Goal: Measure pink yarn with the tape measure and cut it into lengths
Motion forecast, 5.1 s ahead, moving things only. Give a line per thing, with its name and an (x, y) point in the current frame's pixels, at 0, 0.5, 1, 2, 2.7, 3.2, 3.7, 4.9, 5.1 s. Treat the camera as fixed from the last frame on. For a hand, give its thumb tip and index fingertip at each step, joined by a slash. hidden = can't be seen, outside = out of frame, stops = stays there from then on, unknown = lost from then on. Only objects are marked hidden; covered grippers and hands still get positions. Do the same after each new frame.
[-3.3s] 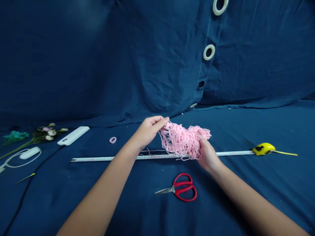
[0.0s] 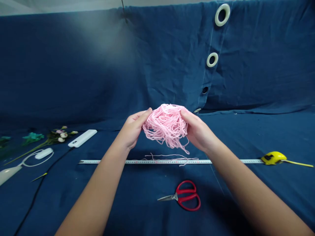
bundle of pink yarn: (166, 125) (166, 125) (167, 127) (203, 118) (180, 140) (159, 120) (167, 129) (176, 134) (178, 127)
left hand: (154, 110)/(155, 121) (162, 117)/(164, 123) (161, 120)/(159, 118) (151, 112)/(152, 115) (188, 150)/(189, 138) (154, 115)/(161, 118) (169, 130)/(164, 131) (174, 129)/(172, 125) (167, 124)/(164, 130)
right hand: (180, 113)/(171, 112) (177, 115)/(177, 127) (182, 112)/(177, 110) unknown

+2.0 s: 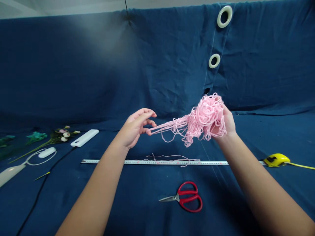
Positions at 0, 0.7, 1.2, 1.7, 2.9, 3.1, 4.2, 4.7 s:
bundle of pink yarn: (206, 119) (183, 141) (162, 120) (170, 130) (179, 134) (181, 127) (177, 139) (168, 147)
left hand: (154, 113)/(155, 115) (190, 150)/(191, 139) (157, 115)/(163, 118) (172, 130)/(167, 131) (177, 129)/(175, 126) (171, 124)/(167, 130) (170, 127)/(165, 134) (172, 126)/(168, 136)

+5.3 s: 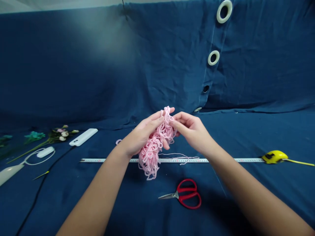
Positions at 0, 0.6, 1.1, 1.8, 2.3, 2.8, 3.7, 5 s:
bundle of pink yarn: (157, 143) (160, 134) (166, 133) (181, 120) (181, 123) (179, 120) (178, 120) (176, 120)
left hand: (166, 118)/(173, 110) (164, 121)/(166, 109) (169, 115)/(167, 117) (178, 109)/(173, 109) (171, 106)/(169, 111) (174, 110)/(173, 112) (170, 110)/(168, 110) (167, 109)/(168, 115)
right hand: (171, 123)/(171, 125) (177, 117)/(174, 125) (180, 110)/(173, 109) (182, 109)/(181, 112) (189, 107)/(186, 112) (189, 106)/(189, 112) (185, 110)/(184, 112) (192, 116)/(189, 119)

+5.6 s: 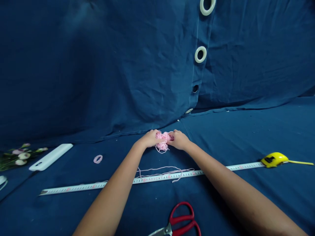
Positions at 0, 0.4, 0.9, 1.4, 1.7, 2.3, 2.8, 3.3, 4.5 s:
bundle of pink yarn: (163, 139) (159, 133) (155, 135) (155, 135) (155, 135) (155, 135) (162, 140) (159, 135) (158, 137)
left hand: (164, 140)/(161, 137) (157, 126)/(151, 133) (156, 125)/(153, 132) (156, 124)/(156, 130) (156, 124)/(154, 131) (156, 125)/(154, 132) (169, 139)/(170, 134) (157, 137)/(156, 134) (157, 133)/(157, 134)
right hand: (167, 142)/(169, 140) (174, 126)/(174, 127) (163, 142)/(165, 142) (163, 141)/(164, 141) (162, 138)/(164, 140) (161, 139)/(164, 141) (169, 119)/(168, 121) (276, 73)/(263, 67) (168, 130)/(169, 134)

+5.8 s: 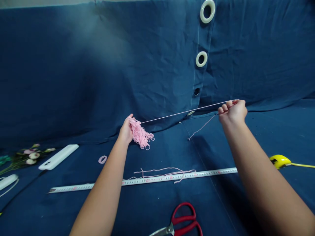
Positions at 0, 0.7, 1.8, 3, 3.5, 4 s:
bundle of pink yarn: (140, 134) (146, 135) stops
short pink yarn piece: (163, 168) (163, 168) (163, 168) (167, 164) (252, 127) hidden
left hand: (133, 118)/(137, 118) (145, 129)/(151, 126) (138, 176)/(141, 171) (135, 174)/(137, 176) (137, 179)/(136, 181) (136, 178)/(136, 179)
right hand: (233, 101)/(235, 103) (230, 103)/(227, 106) (194, 144)/(194, 142) (185, 157)/(186, 162) (258, 117)/(258, 123) unknown

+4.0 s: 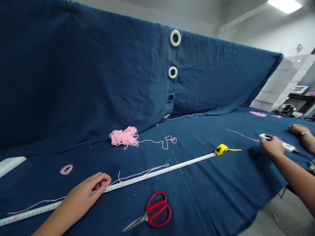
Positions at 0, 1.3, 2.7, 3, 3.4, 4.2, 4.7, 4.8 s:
long pink yarn piece: (135, 175) (110, 196) (145, 171) (149, 167) (152, 168) (156, 141) (148, 168) (150, 172)
left hand: (110, 184)/(110, 185) (116, 189)/(118, 173) (112, 184)/(109, 185) (109, 185)/(103, 184) (124, 175)/(124, 172) (139, 135)/(138, 140) (156, 138)/(156, 145) (159, 140)/(159, 147)

